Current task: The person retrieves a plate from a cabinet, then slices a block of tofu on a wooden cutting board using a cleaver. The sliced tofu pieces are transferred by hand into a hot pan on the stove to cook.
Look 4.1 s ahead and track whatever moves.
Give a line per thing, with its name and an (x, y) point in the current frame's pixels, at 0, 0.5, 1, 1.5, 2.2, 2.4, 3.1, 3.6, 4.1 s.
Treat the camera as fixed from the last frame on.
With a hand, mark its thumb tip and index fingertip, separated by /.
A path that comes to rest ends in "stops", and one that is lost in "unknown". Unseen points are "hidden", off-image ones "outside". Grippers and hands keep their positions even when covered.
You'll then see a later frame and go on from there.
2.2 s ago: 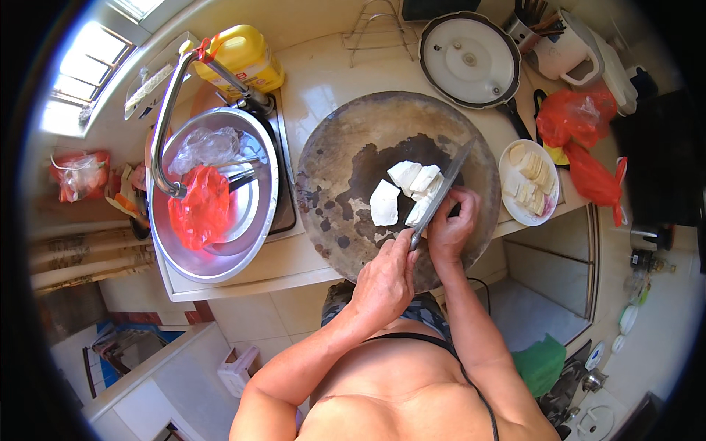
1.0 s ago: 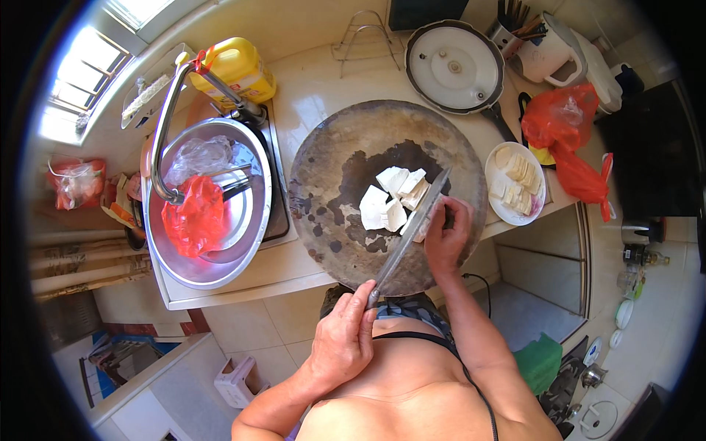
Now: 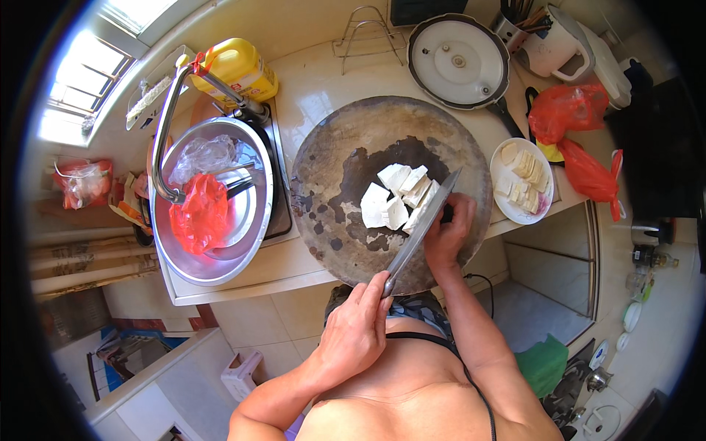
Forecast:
steel cleaver: (421, 229) (419, 228) (414, 227) (396, 232) (420, 245) (422, 245) (437, 227) (437, 221) (446, 169)
left hand: (386, 303)/(385, 273) (387, 293)/(387, 268) (384, 291)/(384, 267) (362, 313)/(362, 288) (382, 319)/(382, 291) (384, 317)/(385, 289) (399, 294)/(398, 266) (396, 289)/(399, 264) (427, 209)/(425, 200)

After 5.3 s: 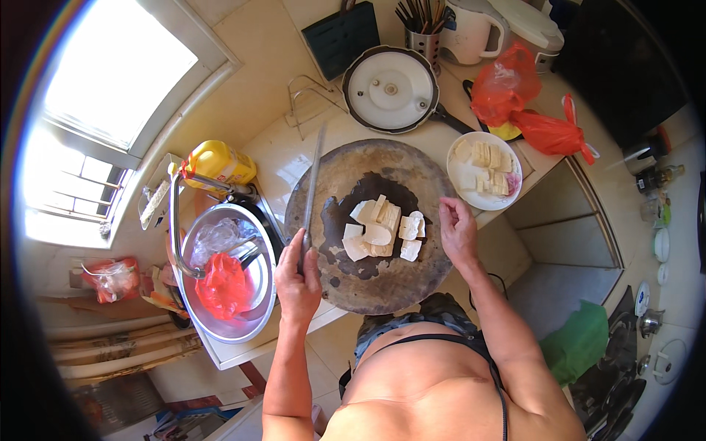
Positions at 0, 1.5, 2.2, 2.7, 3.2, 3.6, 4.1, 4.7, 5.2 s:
handful of tofu slices: (370, 243) (370, 243) (398, 255) (424, 268) (422, 283) (404, 284) (409, 282) (415, 279) (411, 259)
left hand: (311, 250)/(305, 228) (386, 245)/(378, 230) (392, 247)/(385, 237) (403, 252)/(402, 248) (351, 251)/(331, 235) (368, 238)/(355, 232) (394, 245)/(362, 233) (377, 245)/(371, 235) (392, 260)/(394, 233)
right hand: (442, 205)/(442, 200) (404, 242)/(421, 233) (413, 254)/(419, 237) (422, 255)/(418, 241) (424, 240)/(410, 250) (399, 243)/(391, 244) (397, 252)/(387, 242) (404, 250)/(390, 247) (403, 210)/(365, 220)

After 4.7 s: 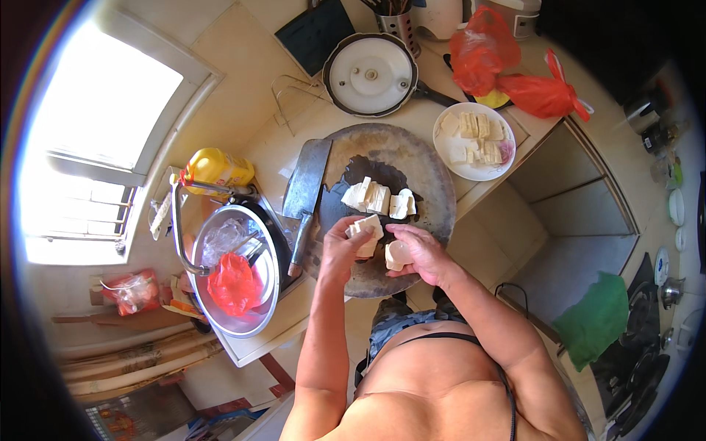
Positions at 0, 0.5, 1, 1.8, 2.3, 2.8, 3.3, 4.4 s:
handful of tofu slices: (397, 255) (383, 225) (414, 254) outside outside outside hidden hidden
left hand: (371, 228)/(366, 219) (380, 240)/(377, 211) (397, 271)/(411, 240) outside outside outside unknown
right hand: (397, 230)/(386, 229) (389, 188)/(353, 203) (428, 217)/(400, 220) (527, 435)/(528, 431) outside outside unknown

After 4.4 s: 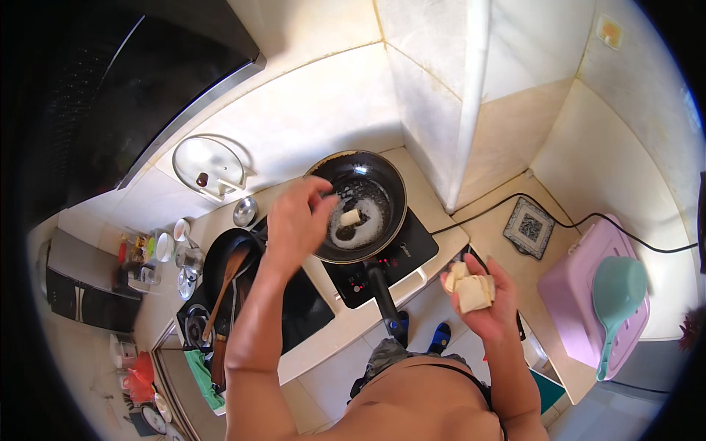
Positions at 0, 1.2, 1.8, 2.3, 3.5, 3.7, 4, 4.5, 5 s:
handful of tofu slices: (471, 289) (459, 286) (454, 288) (466, 294) (452, 296) (445, 291) (455, 290) (455, 293) (445, 288)
tofu slice: hidden hidden (315, 223) (329, 231) stops
tofu slice: hidden hidden hidden hidden (436, 277) (401, 249) (328, 209) (341, 208) (341, 208)
left hand: (335, 207)/(331, 194) (438, 289)/(440, 260) (324, 236)/(315, 217) (304, 214)/(298, 203) (430, 279)/(430, 269) (390, 244)/(389, 236) (325, 205)/(320, 199) (303, 192)/(298, 192) (443, 309)/(445, 271)
right hand: (491, 259)/(467, 255) (474, 253)/(445, 249) (469, 259)/(448, 255) (479, 267)/(457, 263) (463, 268)/(435, 253) (457, 264)/(428, 253) (468, 265)/(444, 257) (466, 268)/(447, 264) (451, 260)/(431, 259)

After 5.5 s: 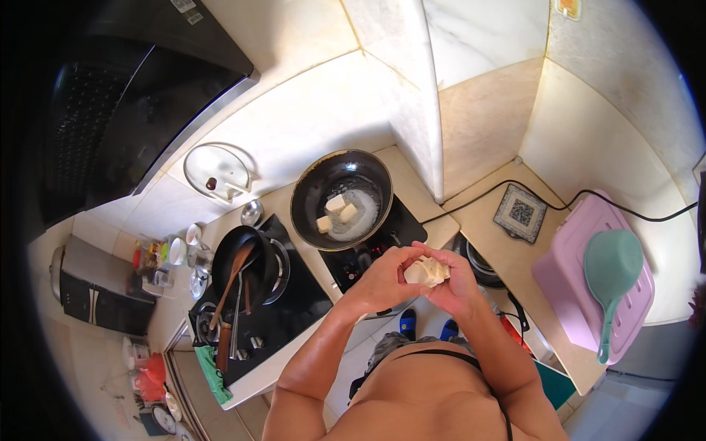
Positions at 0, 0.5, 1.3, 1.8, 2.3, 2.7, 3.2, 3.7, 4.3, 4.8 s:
handful of tofu slices: (428, 271) (424, 264) (442, 260) (431, 263) (437, 267) (437, 265) (457, 269) (451, 273) hidden hidden
tofu slice: hidden (411, 281) (342, 233) (339, 227) stops
tofu slice: hidden hidden hidden hidden hidden (422, 250) (354, 221) (361, 224) stops
tofu slice: hidden hidden hidden hidden hidden hidden hidden hidden (422, 263) (393, 260)
left hand: (427, 289)/(423, 255) (410, 278)/(408, 264) (336, 231)/(326, 230) (411, 280)/(405, 257) (426, 275)/(427, 255) (421, 255)/(422, 243) (353, 227)/(350, 219) (321, 235)/(316, 224) (417, 263)/(410, 246) (393, 255)/(390, 247)
right hand: (433, 249)/(415, 243) (423, 243)/(405, 242) (446, 243)/(432, 237) (431, 240)/(423, 244) (437, 244)/(425, 245) (436, 241)/(422, 239) (457, 242)/(448, 249) (448, 247)/(440, 256) (429, 243)/(416, 245) (400, 239)/(394, 234)

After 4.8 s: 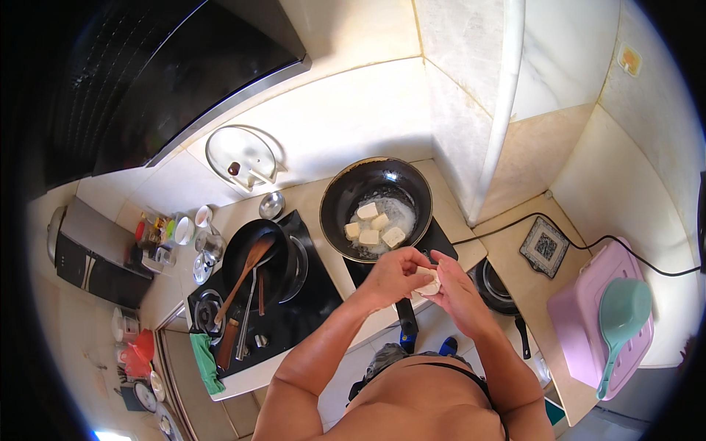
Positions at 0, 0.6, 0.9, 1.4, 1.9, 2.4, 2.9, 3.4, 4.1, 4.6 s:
tofu slice: (427, 281) (370, 194) (367, 194) (367, 194) hidden hidden hidden hidden hidden hidden
left hand: (429, 276)/(426, 267) (367, 190)/(362, 185) (355, 189)/(351, 182) (303, 401)/(300, 392) outside outside outside (170, 423)/(176, 426) stops
right hand: (441, 263)/(430, 255) (472, 301)/(466, 298) (474, 307)/(467, 305) (434, 350)/(439, 342) (335, 419)/(331, 405) outside (178, 417)/(180, 411) (176, 422)/(177, 416) (180, 430)/(171, 419) (179, 429)/(169, 422)

